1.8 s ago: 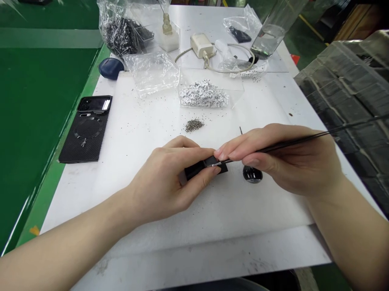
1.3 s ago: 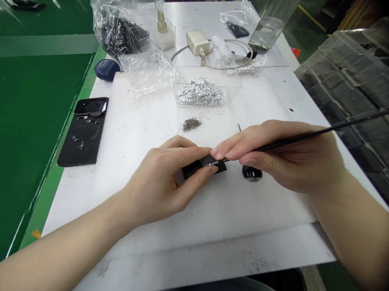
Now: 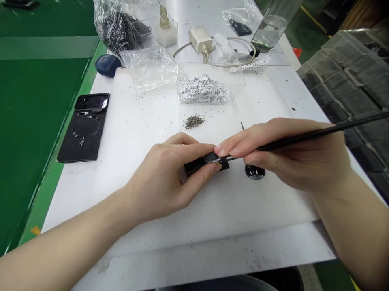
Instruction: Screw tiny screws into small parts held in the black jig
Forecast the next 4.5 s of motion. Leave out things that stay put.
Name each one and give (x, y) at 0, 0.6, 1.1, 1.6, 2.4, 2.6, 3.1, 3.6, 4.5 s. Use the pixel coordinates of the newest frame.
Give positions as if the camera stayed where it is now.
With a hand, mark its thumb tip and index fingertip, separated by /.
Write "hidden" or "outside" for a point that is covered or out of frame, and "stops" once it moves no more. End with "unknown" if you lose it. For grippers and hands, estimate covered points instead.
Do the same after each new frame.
black tweezers: (301, 137) (297, 136) (296, 140) (300, 134) (301, 133) (293, 138) (286, 131) stops
left hand: (213, 167)/(222, 165) (213, 166)/(221, 163) (214, 167)/(219, 167) (214, 165)/(220, 154) (213, 165)/(218, 156) (215, 163)/(219, 157) (216, 165)/(219, 158) (215, 165)/(219, 164) (215, 165)/(220, 164)
right hand: (237, 164)/(229, 155) (238, 162)/(232, 152) (237, 165)/(230, 158) (240, 160)/(236, 152) (237, 161)/(229, 155) (238, 165)/(226, 156) (240, 156)/(229, 148) (236, 158)/(228, 149) (238, 156)/(231, 149)

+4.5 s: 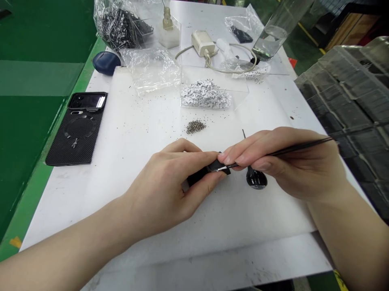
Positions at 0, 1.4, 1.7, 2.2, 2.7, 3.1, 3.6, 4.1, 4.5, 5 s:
black tweezers: (302, 146) (292, 151) (303, 152) (287, 148) (294, 142) (305, 133) (299, 135) (296, 136) (297, 135) (298, 140)
elongated black plastic part: (201, 173) (203, 167) (200, 158) (200, 160) (199, 160) (199, 163) stops
left hand: (220, 174)/(224, 172) (220, 171)/(230, 165) (218, 161)/(225, 150) (217, 162)/(225, 154) (218, 163)/(227, 158) (216, 168)/(228, 157) (215, 168)/(226, 167) stops
right hand: (246, 167)/(241, 161) (240, 185)/(235, 182) (237, 186)/(235, 186) (227, 168)/(225, 171) (233, 164)/(231, 162) (245, 152)/(244, 154) (240, 155)/(238, 152) (240, 155)/(239, 151) (243, 152)/(240, 149) (237, 159)/(237, 156)

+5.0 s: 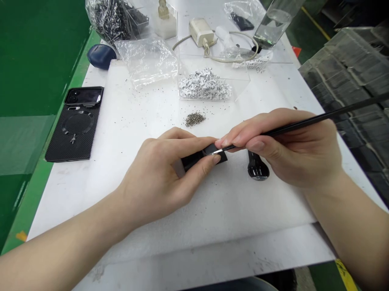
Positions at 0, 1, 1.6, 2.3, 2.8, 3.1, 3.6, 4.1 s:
black tweezers: (301, 124) (259, 109) (321, 108) (315, 129) (313, 128) (312, 128) hidden (272, 150)
elongated black plastic part: (197, 157) (206, 171) (201, 162) (200, 163) (199, 164) (199, 163) (199, 160) (212, 180)
left hand: (215, 159)/(226, 160) (222, 168)/(230, 168) (214, 162)/(223, 149) (216, 162)/(226, 157) (216, 162)/(223, 161) (215, 163)/(224, 159) (214, 162)/(225, 153) (228, 189)/(247, 176)
right hand: (236, 148)/(236, 144) (221, 115)/(217, 114) (264, 130)/(254, 127) (244, 157)/(238, 149) (246, 155)/(239, 150) (245, 155)/(236, 151) (283, 118)/(279, 112) (277, 126)/(256, 132)

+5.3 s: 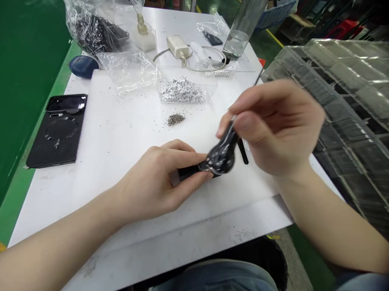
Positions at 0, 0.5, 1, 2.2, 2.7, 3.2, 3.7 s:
black round-handled screwdriver: (230, 140) (220, 147) (238, 133) (229, 149) stops
elongated black plastic part: (191, 170) (190, 170) (194, 166) (196, 164) (196, 164) (191, 164) (191, 157)
left hand: (205, 175)/(219, 175) (205, 174)/(219, 171) (206, 174)/(217, 162) (190, 67)/(185, 45) (194, 76)/(195, 69) (205, 170)/(213, 153) (207, 166)/(208, 147)
right hand: (227, 121)/(234, 119) (218, 121)/(226, 115) (236, 101)/(244, 102) (251, 122)/(242, 122) (258, 124)/(248, 123) (254, 111)/(249, 107) (228, 139)/(219, 113)

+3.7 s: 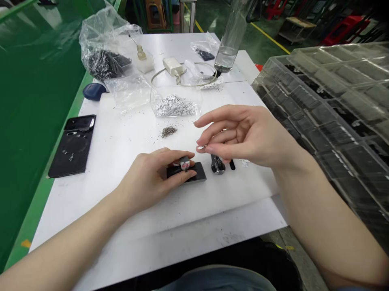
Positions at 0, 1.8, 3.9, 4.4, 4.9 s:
elongated black plastic part: (179, 166) (183, 176) (181, 176) stops
left hand: (193, 173)/(195, 157) (196, 184)/(203, 173) (197, 185)/(202, 174) (197, 185)/(203, 174) (196, 179)/(202, 172)

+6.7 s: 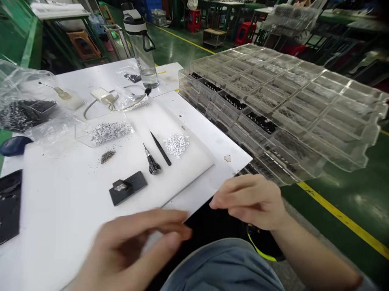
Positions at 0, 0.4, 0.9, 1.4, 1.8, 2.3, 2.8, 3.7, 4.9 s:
left hand: (185, 239)/(190, 224) (260, 247)/(252, 242) (307, 253)/(287, 241) (318, 244)/(301, 235) (318, 231)/(301, 224) (312, 240)/(310, 235) (311, 247)/(301, 241) (328, 279)/(307, 263) outside/(320, 268)
right hand: (226, 214)/(217, 203) (255, 253)/(245, 245) (304, 266)/(284, 249) (330, 264)/(306, 244) (310, 242)/(304, 230) (315, 227)/(303, 226) (312, 247)/(308, 226) (327, 287)/(310, 254) (349, 272)/(321, 272)

